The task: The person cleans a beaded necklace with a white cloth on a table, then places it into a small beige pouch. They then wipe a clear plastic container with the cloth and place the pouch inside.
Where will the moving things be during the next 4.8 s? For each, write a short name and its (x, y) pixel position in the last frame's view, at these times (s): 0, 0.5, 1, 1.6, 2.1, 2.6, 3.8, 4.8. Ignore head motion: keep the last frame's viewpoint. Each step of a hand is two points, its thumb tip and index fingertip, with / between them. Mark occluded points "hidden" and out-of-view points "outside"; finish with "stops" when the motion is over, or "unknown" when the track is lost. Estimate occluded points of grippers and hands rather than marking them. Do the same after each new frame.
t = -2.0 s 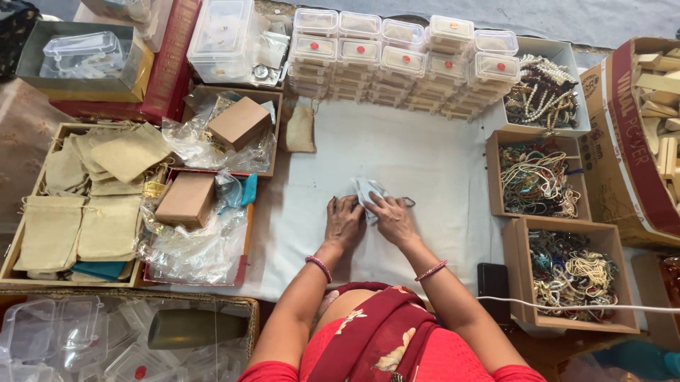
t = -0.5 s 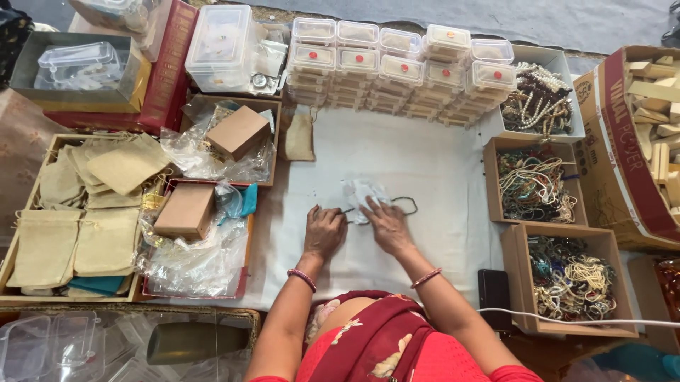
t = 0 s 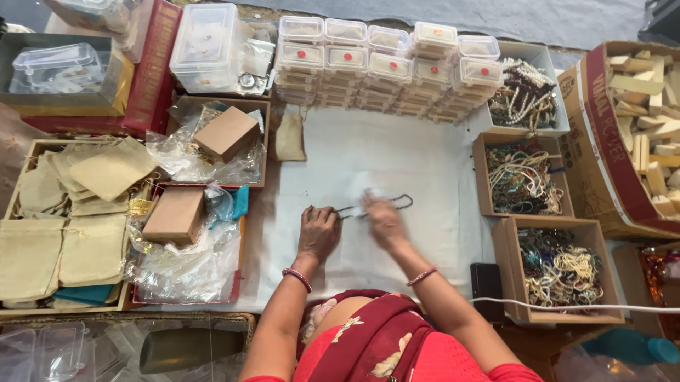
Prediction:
white cloth: (368, 191) (418, 193) (435, 202) stops
dark beaded necklace: (391, 202) (372, 209) (360, 212) (374, 212) (369, 212) (369, 211) (370, 210) (380, 210)
left hand: (339, 221)/(335, 216) (338, 219)/(336, 216) (340, 220)/(339, 215) (342, 221)/(338, 217) (338, 218)/(336, 215) (339, 216)/(338, 211) (342, 215)/(341, 210) (371, 231)/(366, 220)
right hand: (375, 210)/(361, 198) (423, 219)/(411, 200) (374, 219)/(373, 212) (379, 226)/(378, 218) (376, 222)/(378, 220) (380, 222)/(382, 220) (379, 218)/(380, 215) (397, 218)/(402, 203)

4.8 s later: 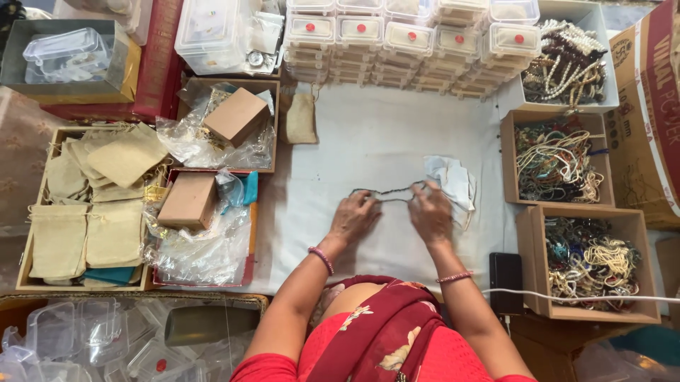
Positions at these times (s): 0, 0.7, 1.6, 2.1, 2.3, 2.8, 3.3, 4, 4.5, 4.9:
white cloth: (452, 184) (399, 176) (466, 201) stops
dark beaded necklace: (390, 194) (375, 197) (373, 194) (374, 205) (371, 202) (370, 203) (370, 205) (367, 199) (370, 202) (373, 201)
left hand: (380, 215)/(376, 204) (356, 206)/(352, 198) (372, 198)/(369, 184) (369, 187)/(375, 185) (368, 182)/(376, 201) (365, 185)/(373, 205) (366, 188)/(375, 207) (370, 206)/(371, 203) (370, 205)/(368, 203) (365, 200)/(364, 197)
right hand: (409, 202)/(414, 187) (391, 205)/(392, 180) (377, 195)/(381, 191) (372, 210)/(375, 203) (380, 193)/(383, 191) (381, 193)/(381, 191) (380, 201)/(381, 194) (377, 208)/(375, 190) (372, 205)/(368, 192) (371, 205)/(369, 192)

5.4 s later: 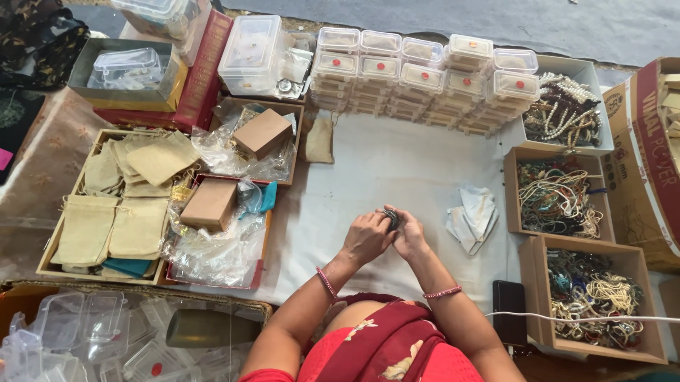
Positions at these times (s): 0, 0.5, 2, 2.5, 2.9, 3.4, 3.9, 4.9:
dark beaded necklace: (391, 219) (386, 221) (389, 226) (393, 226) (392, 222) (390, 218) (381, 222) (373, 227)
small clear plastic bag: hidden hidden (373, 212) (377, 217) (383, 223) (379, 225) (374, 226) (372, 226)
left hand: (393, 234)/(386, 224) (380, 228)/(382, 209) (378, 219)/(371, 202) (373, 214)/(380, 198) (380, 234)/(386, 200) (386, 233)/(377, 212) (380, 228)/(376, 216) (381, 226)/(375, 202)
right hand: (398, 209)/(386, 206) (390, 215)/(382, 210) (388, 215)/(382, 216) (391, 214)/(385, 215) (388, 215)/(385, 216) (380, 220)/(383, 214) (377, 228)/(376, 216) (374, 225)/(371, 220)

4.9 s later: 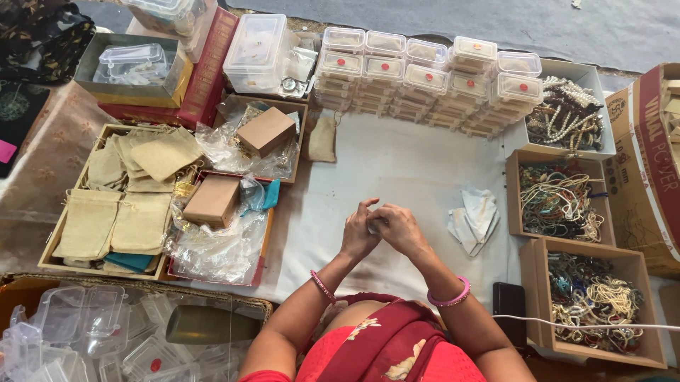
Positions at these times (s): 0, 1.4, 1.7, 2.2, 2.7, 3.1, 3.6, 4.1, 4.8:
dark beaded necklace: (373, 226) (381, 235) (381, 236) (380, 232) (395, 224) (407, 217) (385, 228) (415, 205) (415, 209)
small clear plastic bag: (372, 225) (377, 233) (378, 234) (379, 230) (378, 228) (403, 215) (388, 221) (415, 205) (415, 209)
left hand: (382, 225)/(376, 201) (385, 232)/(373, 203) (386, 236)/(369, 200) (384, 232)/(374, 199) (381, 234)/(376, 201) (393, 242)/(364, 198) (382, 227)/(379, 213) (346, 212)/(340, 202) (179, 173)/(179, 170)
right hand: (374, 224)/(371, 219) (381, 240)/(383, 231) (381, 238)/(379, 232) (378, 240)/(380, 229) (379, 239)/(380, 230) (403, 218)/(408, 213) (393, 220)/(394, 212) (415, 211)/(419, 204) (412, 224)/(414, 216)

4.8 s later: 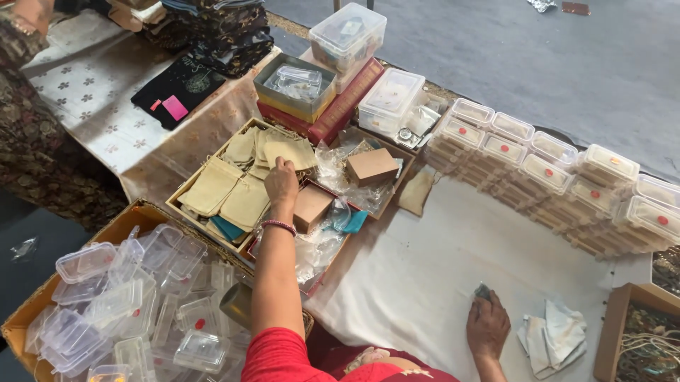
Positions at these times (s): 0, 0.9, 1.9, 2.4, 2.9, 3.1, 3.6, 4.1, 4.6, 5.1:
white cloth: (552, 336) (552, 336) (552, 336) (552, 336) (552, 336) (552, 336) (552, 336) (544, 331) (465, 284) (459, 280)
dark beaded necklace: (482, 292) (485, 297) (444, 296) hidden hidden hidden hidden hidden hidden hidden
small clear plastic bag: (482, 292) (485, 297) (448, 298) (459, 295) (462, 291) (461, 292) hidden hidden hidden hidden
beige drawstring pouch: (289, 153) (397, 197) (421, 269) (435, 272) (465, 288) (463, 295) (461, 321) (467, 331) (447, 297) (471, 298)
left hand: (289, 170)/(290, 168) (391, 183)/(391, 172) (433, 288)/(430, 287) (450, 293)/(447, 288) (452, 277)/(449, 275) (456, 285)/(453, 284) (470, 297)/(469, 303) (454, 312)/(448, 286) (438, 278)/(432, 277) (437, 273)/(433, 277)
right hand: (474, 305)/(479, 297) (476, 308)/(481, 302) (456, 302)/(463, 303) (454, 295)/(455, 291) (460, 301)/(464, 299) (460, 305)/(461, 305) (474, 307)/(475, 305) (532, 346)/(536, 333) (470, 316)/(463, 299) (452, 308)/(443, 291)

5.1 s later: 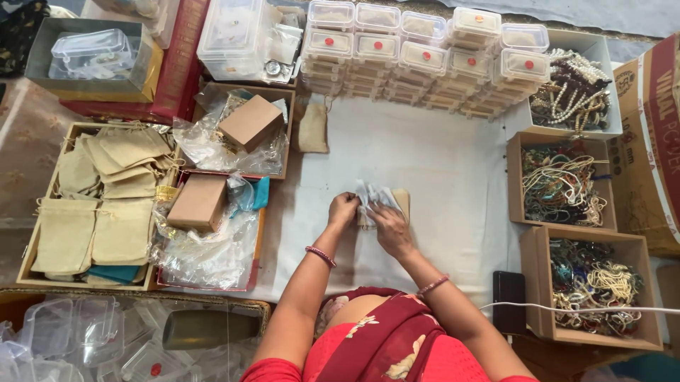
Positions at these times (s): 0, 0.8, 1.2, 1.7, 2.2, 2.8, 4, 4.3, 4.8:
white cloth: (376, 196) (440, 175) (377, 186) (470, 179) stops
beige drawstring pouch: (394, 204) (388, 191) (374, 209) (385, 208) (388, 222) (392, 217) (390, 223) stops
left hand: (359, 195)/(358, 199) (377, 216)/(383, 212) (372, 228)/(373, 221) (378, 232)/(377, 224) (362, 237)/(372, 229) (372, 231)/(374, 230) (370, 252)/(388, 235) (373, 244)/(384, 227) (374, 255)/(379, 244)
right hand: (381, 222)/(368, 211) (444, 202)/(442, 186) (395, 206)/(384, 193) (382, 239)/(384, 215) (406, 245)/(406, 239) (382, 245)/(381, 240) (393, 246)/(391, 242) (383, 267)/(375, 253) (390, 260)/(395, 257)

